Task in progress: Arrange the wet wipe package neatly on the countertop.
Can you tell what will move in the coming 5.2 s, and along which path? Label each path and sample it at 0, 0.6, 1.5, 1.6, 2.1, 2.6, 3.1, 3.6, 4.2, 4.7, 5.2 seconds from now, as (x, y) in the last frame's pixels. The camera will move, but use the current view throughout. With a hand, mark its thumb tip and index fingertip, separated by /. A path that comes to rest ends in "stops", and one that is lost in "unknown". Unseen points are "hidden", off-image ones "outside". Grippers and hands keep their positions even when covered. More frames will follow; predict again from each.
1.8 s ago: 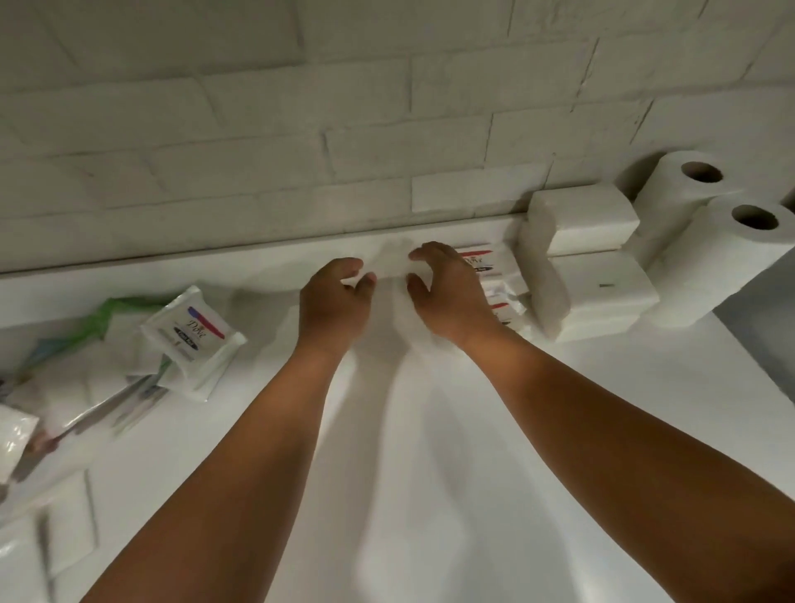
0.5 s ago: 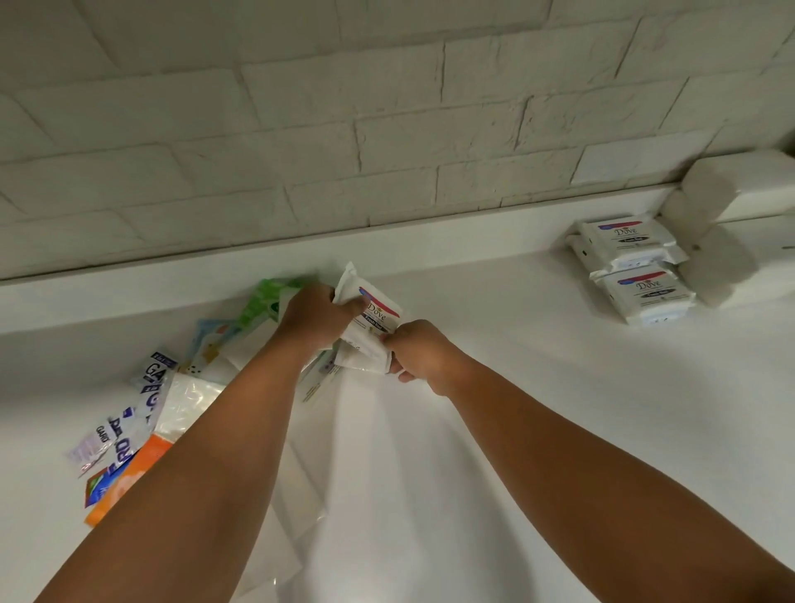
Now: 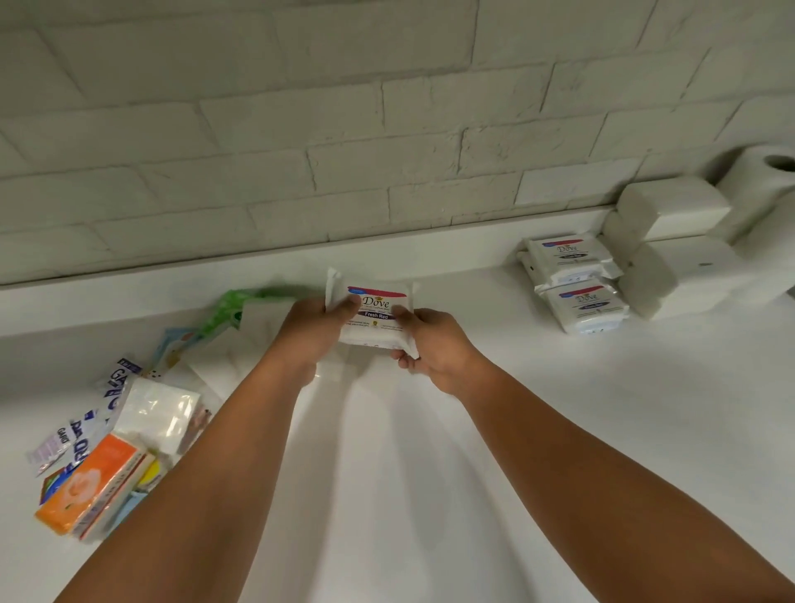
white Dove wet wipe pack: (371, 312) (551, 303) (589, 296) (588, 296) (620, 288) (600, 293) stops
clear-wrapped white napkin packet: (327, 348) (327, 348) (327, 348) (327, 348) (327, 348) (327, 348) (329, 345) (366, 355) (453, 320) (490, 294) (496, 286)
left hand: (357, 294)/(360, 306) (525, 298)/(530, 302) (581, 291)/(569, 296) (580, 294)/(569, 299) (552, 280)/(526, 278) (384, 351)/(378, 337) (306, 393)/(305, 375) (337, 398)/(339, 380) (449, 365)/(446, 342) (484, 334)/(485, 311) (489, 325)/(493, 304)
right hand: (394, 307)/(388, 327) (592, 294)/(577, 301) (612, 316)/(610, 283) (611, 318)/(610, 289) (590, 296)/(580, 260) (430, 342)/(422, 321) (341, 388)/(337, 361) (382, 394)/(378, 378) (481, 358)/(479, 333) (512, 334)/(515, 307) (517, 328)/(519, 306)

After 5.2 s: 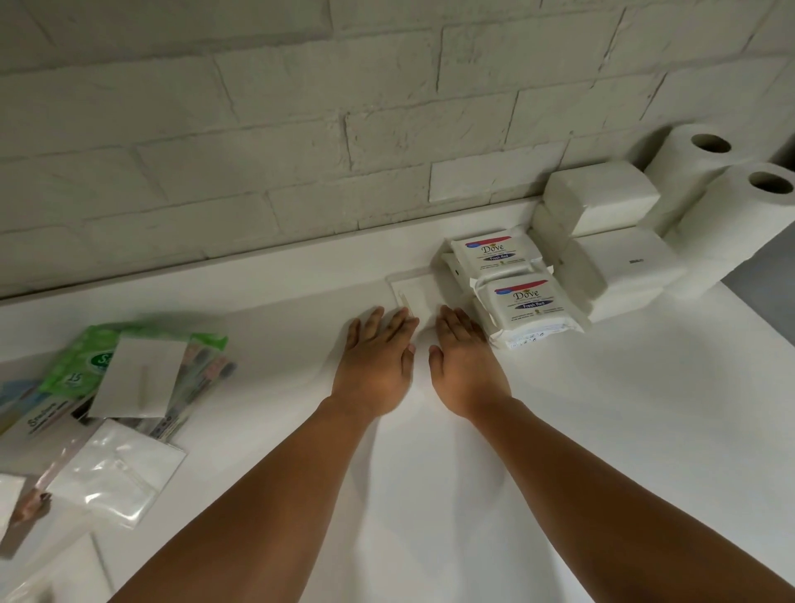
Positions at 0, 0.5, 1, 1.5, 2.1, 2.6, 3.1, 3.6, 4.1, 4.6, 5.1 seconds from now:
clear-wrapped white napkin packet: (118, 470) (118, 470) (118, 470) (130, 461) (167, 454) (280, 418) (396, 333) (417, 298) stops
left hand: (408, 344)/(413, 318) (369, 384)/(364, 351) (189, 471)/(192, 436) (120, 514)/(64, 470) (140, 505)/(73, 459) (248, 450)/(249, 459) (380, 355)/(379, 366) (404, 307)/(399, 313) (407, 305)/(398, 316) (398, 305)/(398, 326) (226, 368)/(232, 366)
right hand: (438, 346)/(443, 318) (430, 378)/(422, 341) (243, 468)/(250, 431) (137, 481)/(158, 441) (199, 477)/(202, 480) (308, 447)/(319, 443) (437, 358)/(431, 335) (442, 355)/(453, 310) (429, 356)/(445, 317) (425, 356)/(437, 315) (281, 368)/(287, 344)

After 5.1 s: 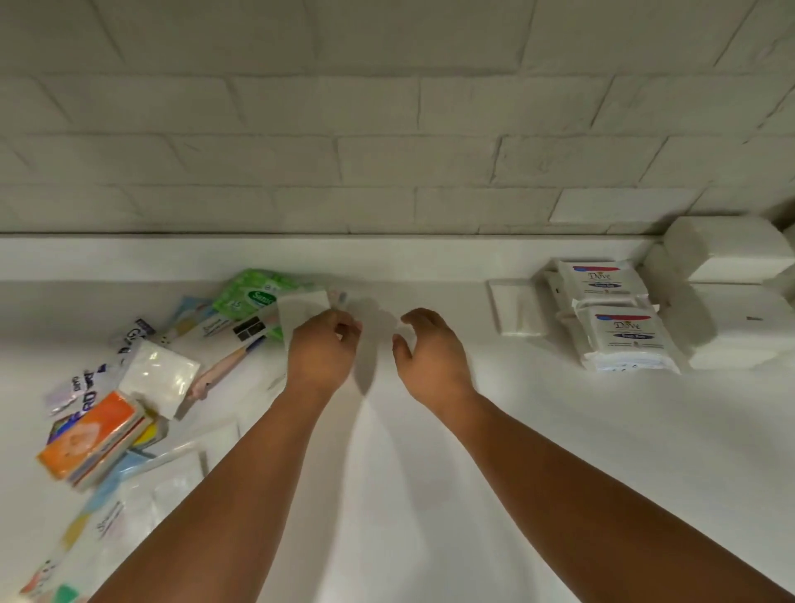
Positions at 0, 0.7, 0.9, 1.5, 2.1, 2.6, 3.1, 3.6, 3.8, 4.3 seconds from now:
clear-wrapped white napkin packet: (302, 311) (309, 319) (312, 320) (369, 323) (487, 313) (510, 303) (512, 305) (516, 306) stops
left hand: (352, 324)/(355, 324) (288, 331)/(282, 347) (289, 337)/(286, 342) (340, 341)/(337, 348) (468, 328)/(469, 340) (501, 312)/(499, 318) (500, 315)/(496, 326) (491, 302)/(488, 337) (476, 314)/(474, 338) (317, 412)/(320, 414)
right hand: (397, 335)/(403, 317) (327, 339)/(331, 343) (327, 344)/(330, 336) (385, 352)/(381, 362) (522, 344)/(511, 341) (534, 352)/(550, 324) (531, 353)/(546, 326) (525, 350)/(542, 323) (507, 346)/(515, 317) (355, 430)/(349, 406)

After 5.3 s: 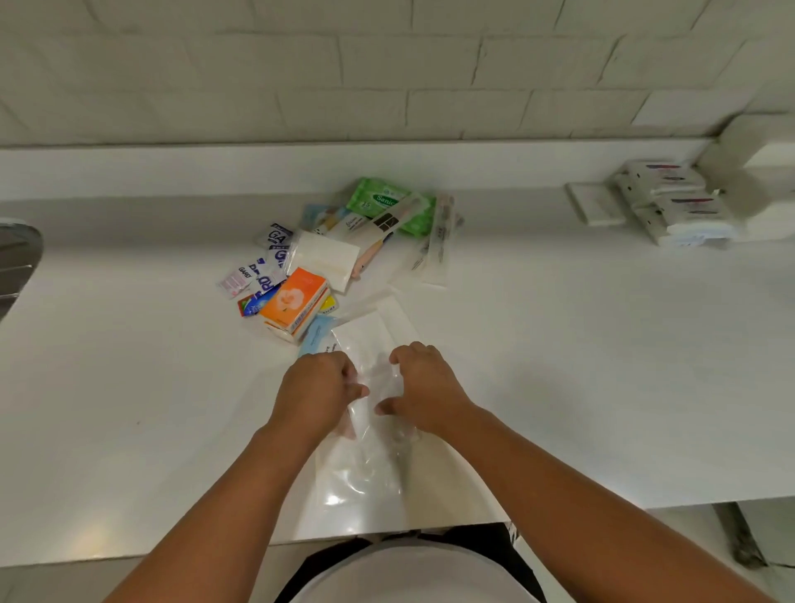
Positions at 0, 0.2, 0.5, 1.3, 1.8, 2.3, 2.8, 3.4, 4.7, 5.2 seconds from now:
clear-wrapped white napkin packet: (376, 404) (374, 399) (402, 350) (595, 254) (601, 204) (593, 200) stops
clear-wrapped white napkin packet: (363, 339) (363, 339) (363, 339) (363, 339) (363, 339) (363, 339) (363, 339) (363, 339) (364, 349) (464, 351)
left hand: (369, 382)/(351, 372) (366, 363)/(359, 367) (388, 321)/(385, 320) (589, 266)/(588, 268) (597, 214)/(602, 219) (594, 207)/(596, 210) (592, 205)/(583, 215) (584, 237)/(585, 235) (362, 380)/(341, 363) (442, 364)/(440, 373)
right hand: (374, 407)/(390, 359) (379, 387)/(398, 369) (422, 351)/(432, 363) (632, 251)/(639, 273) (643, 245)/(636, 231) (620, 242)/(633, 213) (613, 242)/(629, 216) (610, 258)/(595, 248) (389, 379)/(407, 389) (468, 371)/(462, 357)

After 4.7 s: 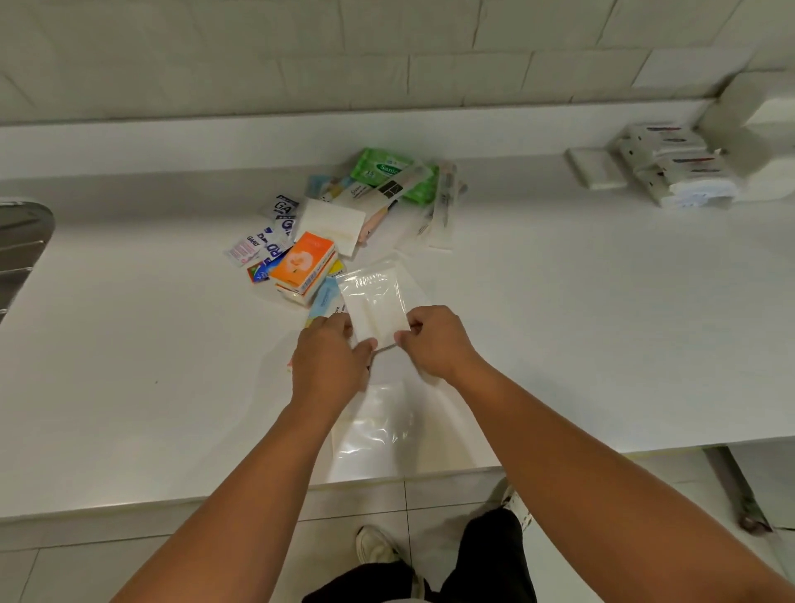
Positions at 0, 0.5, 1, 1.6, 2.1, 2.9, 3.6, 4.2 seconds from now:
clear-wrapped white napkin packet: (374, 307) (474, 298) (610, 249) (640, 173) (601, 158) (604, 164) stops
left hand: (373, 336)/(352, 321) (452, 311)/(451, 320) (611, 249)/(573, 272) (634, 174)/(630, 190) (605, 153)/(596, 156) (592, 158)/(574, 153) (540, 232)/(540, 216) (366, 395)/(358, 378)
right hand: (399, 336)/(418, 343) (478, 314)/(471, 304) (611, 260)/(600, 250) (645, 187)/(644, 180) (617, 194)/(636, 168) (609, 199)/(618, 174) (563, 248)/(554, 236) (398, 417)/(405, 373)

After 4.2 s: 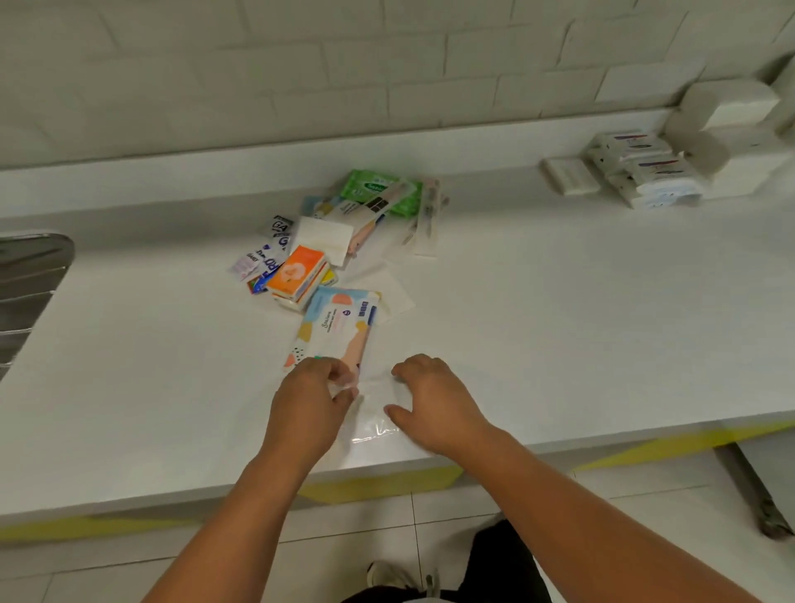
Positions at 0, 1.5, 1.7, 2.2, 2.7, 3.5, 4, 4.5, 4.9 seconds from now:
clear-wrapped white napkin packet: (374, 410) (473, 288) (504, 272) (567, 220) (570, 168) (562, 180) (577, 172) stops
left hand: (355, 387)/(346, 372) (467, 299)/(462, 298) (502, 279)/(500, 282) (560, 227)/(557, 228) (567, 175)/(568, 181) (565, 177)/(554, 178) (570, 160)/(571, 160) (499, 210)/(499, 203) (410, 282)/(397, 260)
right hand: (385, 406)/(392, 368) (489, 307)/(494, 305) (534, 282)/(534, 286) (607, 222)/(600, 221) (606, 193)/(606, 178) (588, 199)/(596, 189) (592, 184)/(594, 164) (524, 213)/(516, 208) (418, 281)/(422, 268)

